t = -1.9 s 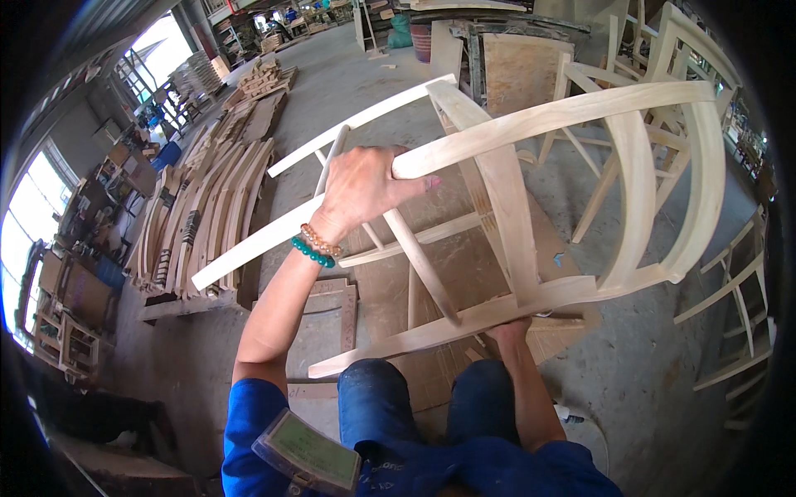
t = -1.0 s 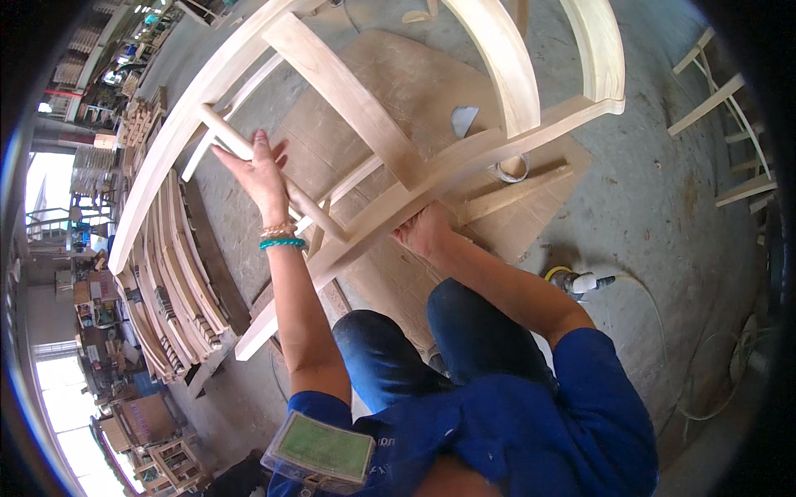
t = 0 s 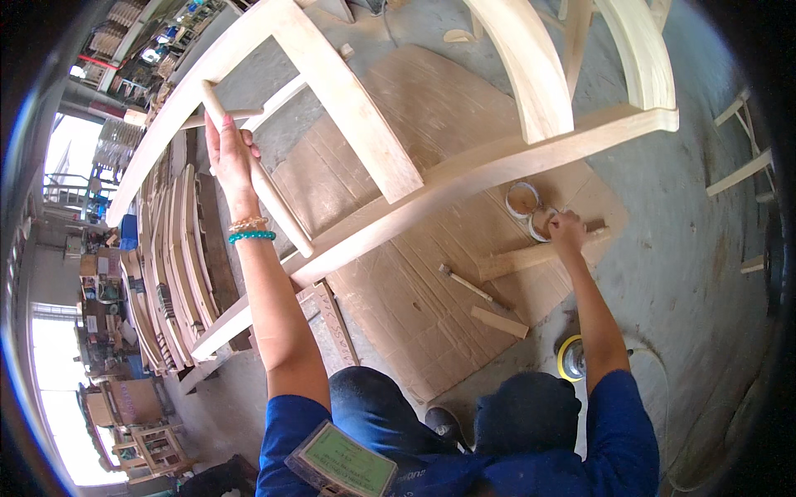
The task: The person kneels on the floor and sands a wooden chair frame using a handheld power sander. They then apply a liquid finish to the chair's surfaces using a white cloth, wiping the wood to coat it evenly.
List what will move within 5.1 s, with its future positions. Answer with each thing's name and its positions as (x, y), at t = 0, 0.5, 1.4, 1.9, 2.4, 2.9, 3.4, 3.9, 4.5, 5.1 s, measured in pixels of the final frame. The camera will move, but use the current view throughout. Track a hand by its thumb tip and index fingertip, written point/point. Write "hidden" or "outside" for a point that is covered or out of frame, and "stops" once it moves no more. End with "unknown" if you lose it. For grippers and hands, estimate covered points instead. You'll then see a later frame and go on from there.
unfinished wooden chair frame: (348, 109) (361, 101) (363, 101) (362, 109) (362, 110) (355, 114) (349, 116) (346, 121) stops
left hand: (228, 114)/(216, 104) (236, 113)/(219, 103) (239, 109)/(223, 98) (235, 115)/(217, 104) (235, 117)/(217, 106) (234, 120)/(221, 110) (228, 139)/(210, 127) (226, 143)/(211, 130) stops
right hand: (551, 222)/(553, 223) (424, 141)/(423, 136) (385, 124)/(397, 122) (375, 114)/(388, 113) (390, 128)/(404, 125) (555, 222)/(559, 224) (554, 222)/(557, 220) (586, 218)/(586, 209) (419, 155)/(421, 158) (403, 141)/(405, 144)

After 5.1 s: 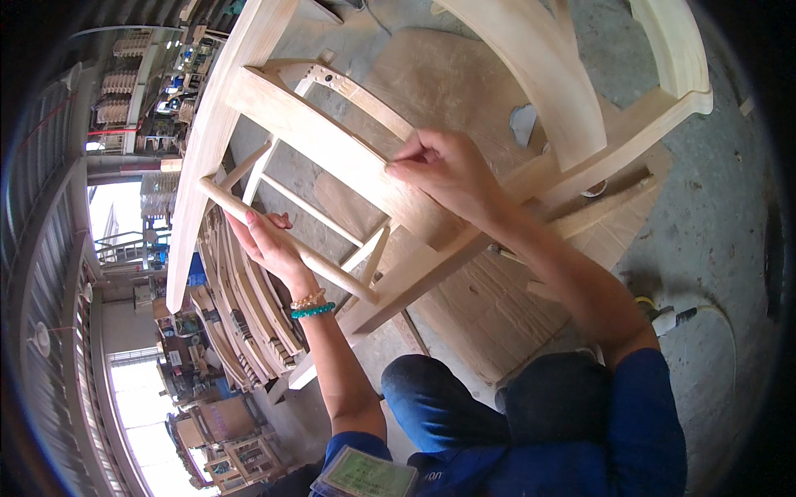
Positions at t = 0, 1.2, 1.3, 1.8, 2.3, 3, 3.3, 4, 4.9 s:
unfinished wooden chair frame: (342, 154) (337, 147) (335, 149) (340, 145) (340, 146) (364, 177) (368, 184) (363, 190) (357, 131)
left hand: (246, 214)/(232, 200) (236, 194)/(232, 183) (238, 193)/(234, 183) (240, 193)/(227, 182) (238, 187)/(231, 177) (234, 179)/(244, 180) (237, 180)/(248, 180) (283, 158)/(277, 160) (271, 157)/(277, 158)
right hand: (390, 169)/(397, 167) (417, 201)/(424, 186) (413, 199)/(421, 184) (333, 137)/(346, 127) (401, 192)/(418, 175) (587, 259)/(587, 255) (565, 266)/(570, 264) (396, 269)/(397, 266) (596, 152)/(598, 146)

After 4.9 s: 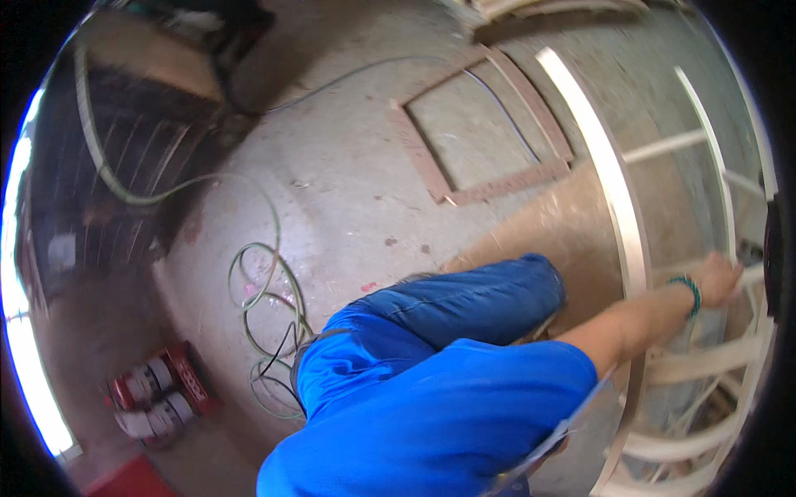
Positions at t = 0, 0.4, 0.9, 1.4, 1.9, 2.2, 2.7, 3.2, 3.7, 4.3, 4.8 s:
unfinished wooden chair frame: (699, 360) (686, 345) (694, 334) (698, 335) (701, 329) (700, 329) (702, 333) (702, 334) (697, 340) (700, 335) (706, 339)
left hand: (734, 291)/(730, 270) (727, 274)/(721, 249) (733, 264)/(723, 247) (732, 264)/(724, 248) (732, 263)/(724, 245) (729, 260)/(724, 243) (729, 260)/(725, 244) (729, 262)/(725, 242) (730, 266)/(724, 246) (728, 262)/(723, 243) (727, 270)/(724, 251)
right hand: (595, 406)/(595, 406) (586, 447)/(587, 444) (649, 384)/(648, 383) (650, 369)/(647, 369) (646, 359)/(643, 362) (659, 356)/(655, 358) (677, 349)/(674, 349) (686, 350)/(682, 352) (655, 357)/(653, 360) (640, 359)/(639, 362) (628, 315)/(647, 316)

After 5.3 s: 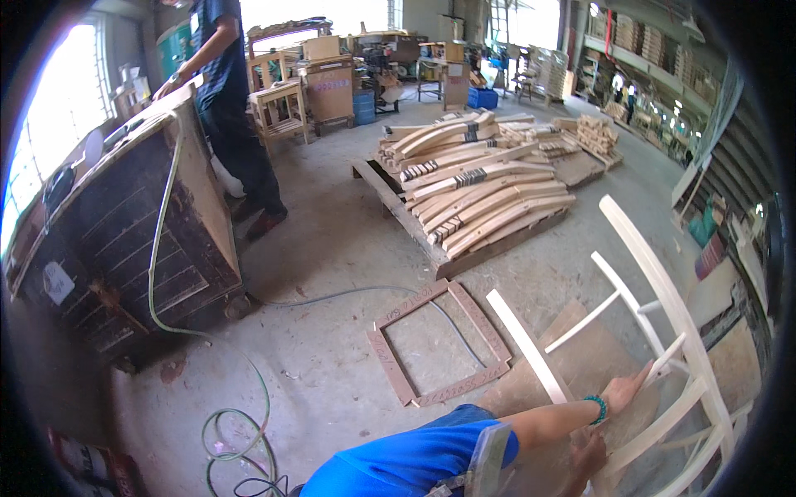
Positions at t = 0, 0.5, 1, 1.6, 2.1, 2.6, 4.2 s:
unfinished wooden chair frame: (653, 422) (662, 405) (651, 433) (655, 417) (652, 398) (654, 399) (653, 408)
small white glue bottle: hidden hidden hidden hidden hidden outside (676, 462)
left hand: (638, 386)/(652, 354) (599, 415)/(586, 410) (585, 430)/(575, 420) (603, 398)/(591, 380) (609, 387)/(592, 369) (605, 391)/(589, 376) (597, 404)/(573, 399)
right hand: (577, 443)/(594, 429) (584, 423)/(596, 419) (582, 441)/(592, 438) (600, 420)/(607, 423) outside outside (675, 458)/(670, 455)

